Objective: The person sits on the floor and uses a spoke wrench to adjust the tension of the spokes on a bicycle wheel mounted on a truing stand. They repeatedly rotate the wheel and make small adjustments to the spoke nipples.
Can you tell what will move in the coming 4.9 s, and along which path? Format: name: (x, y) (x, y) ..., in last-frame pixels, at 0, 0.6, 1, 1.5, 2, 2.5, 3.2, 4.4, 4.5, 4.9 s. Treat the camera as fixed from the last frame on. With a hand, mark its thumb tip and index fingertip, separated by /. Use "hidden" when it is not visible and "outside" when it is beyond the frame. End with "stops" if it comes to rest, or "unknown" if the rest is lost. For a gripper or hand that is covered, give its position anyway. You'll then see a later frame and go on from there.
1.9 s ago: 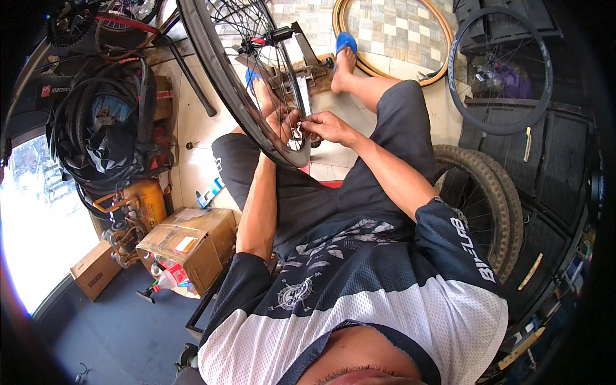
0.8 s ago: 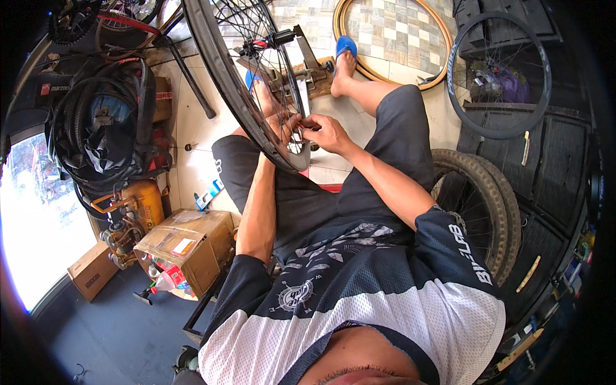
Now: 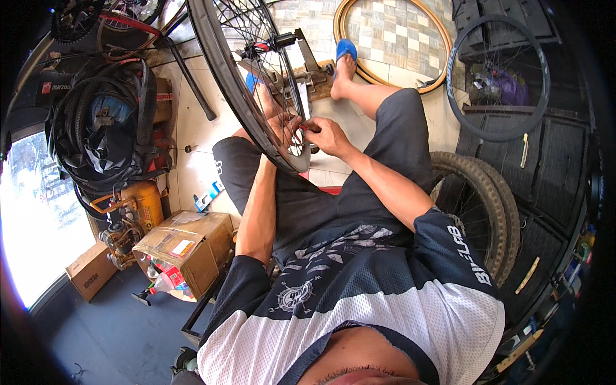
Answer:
left hand: (299, 118)/(293, 121) (298, 117)/(296, 121) (302, 132)/(293, 131) (303, 131)/(296, 132) (303, 133)/(294, 132) (292, 122)/(289, 127) stops
right hand: (302, 135)/(305, 130) (297, 139)/(307, 121) (299, 138)/(305, 117) (300, 138)/(305, 116) (298, 137)/(305, 114) (294, 140)/(298, 132) (301, 134)/(298, 139) (305, 136)/(301, 127) stops

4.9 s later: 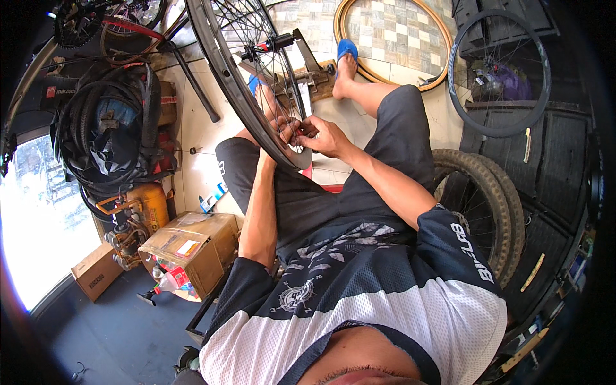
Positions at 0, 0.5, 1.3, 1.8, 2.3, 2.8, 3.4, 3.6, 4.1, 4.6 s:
small red spoke wrench: (300, 132) (301, 132) (301, 131) (303, 134) (302, 131) (299, 135) (295, 135) (311, 119) (301, 129) (303, 131)
right hand: (301, 137)/(304, 129) (300, 136)/(304, 127) (303, 137)/(305, 128) (306, 135)/(312, 125) (298, 137)/(304, 116) (296, 140)/(303, 111) (299, 137)/(293, 138) (311, 121)/(311, 123) (303, 134)/(301, 132) (304, 132)/(305, 125)

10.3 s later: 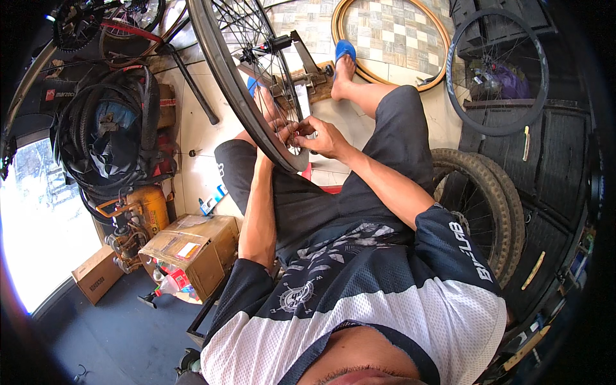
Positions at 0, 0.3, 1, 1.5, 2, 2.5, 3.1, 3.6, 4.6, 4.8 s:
left hand: (297, 123)/(294, 122) (298, 122)/(294, 120) (297, 121)/(294, 119) (300, 125)/(296, 128) (284, 119)/(285, 118) (298, 119)/(295, 120) stops
right hand: (299, 136)/(300, 128) (303, 133)/(302, 123) (297, 138)/(301, 121) (296, 141)/(302, 116) (291, 137)/(285, 138) (304, 133)/(304, 133) (301, 136)/(301, 129) (301, 134)/(302, 127) (303, 130)/(307, 122) (302, 130)/(308, 122)

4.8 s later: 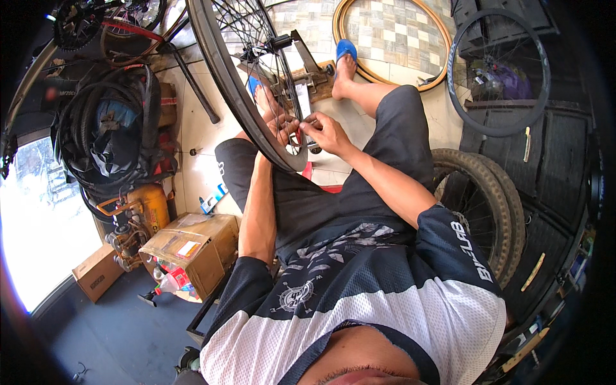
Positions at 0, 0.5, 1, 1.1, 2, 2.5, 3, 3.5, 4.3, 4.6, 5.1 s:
black spoked bicycle wheel: (247, 63) (250, 61) (248, 61) (248, 61) (250, 60) (247, 60) (251, 55) (255, 55) (258, 53) (254, 55) (253, 55)
left hand: (299, 121)/(297, 122) (299, 126)/(291, 119) (303, 128)/(297, 124) (301, 127)/(296, 126) (287, 117)/(289, 114) (296, 123)/(294, 122) (296, 124)/(291, 116) (295, 120)/(296, 119) (301, 128)/(294, 120) stops
right hand: (303, 129)/(309, 122) (296, 140)/(301, 121) (298, 139)/(306, 113) (297, 140)/(304, 112) (297, 134)/(291, 135) (300, 131)/(302, 133) (294, 141)/(301, 130) (301, 133)/(304, 122) (297, 138)/(299, 117) (296, 138)/(298, 113) (295, 136)/(300, 111)

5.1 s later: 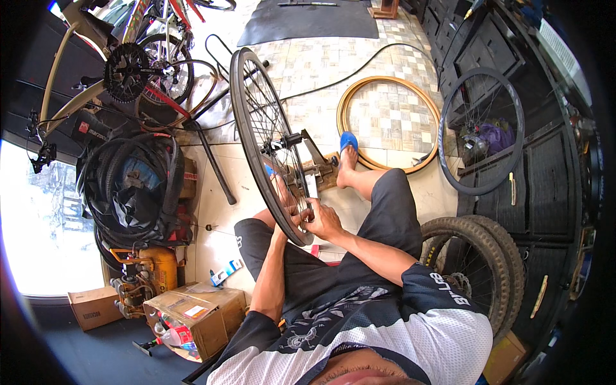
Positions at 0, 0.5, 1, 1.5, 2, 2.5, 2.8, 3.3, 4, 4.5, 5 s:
small red spoke wrench: (305, 217) (306, 216) (307, 217) (309, 216) (310, 214) (308, 215) (312, 207) (312, 211) (310, 212) stops
right hand: (304, 219)/(308, 198) (305, 219)/(308, 196) (305, 220)/(309, 196) (306, 219)/(310, 196) (310, 217)/(306, 200) (308, 217)/(308, 218) (315, 208)/(318, 208) (313, 213)/(315, 214) (310, 215)/(309, 210) stops

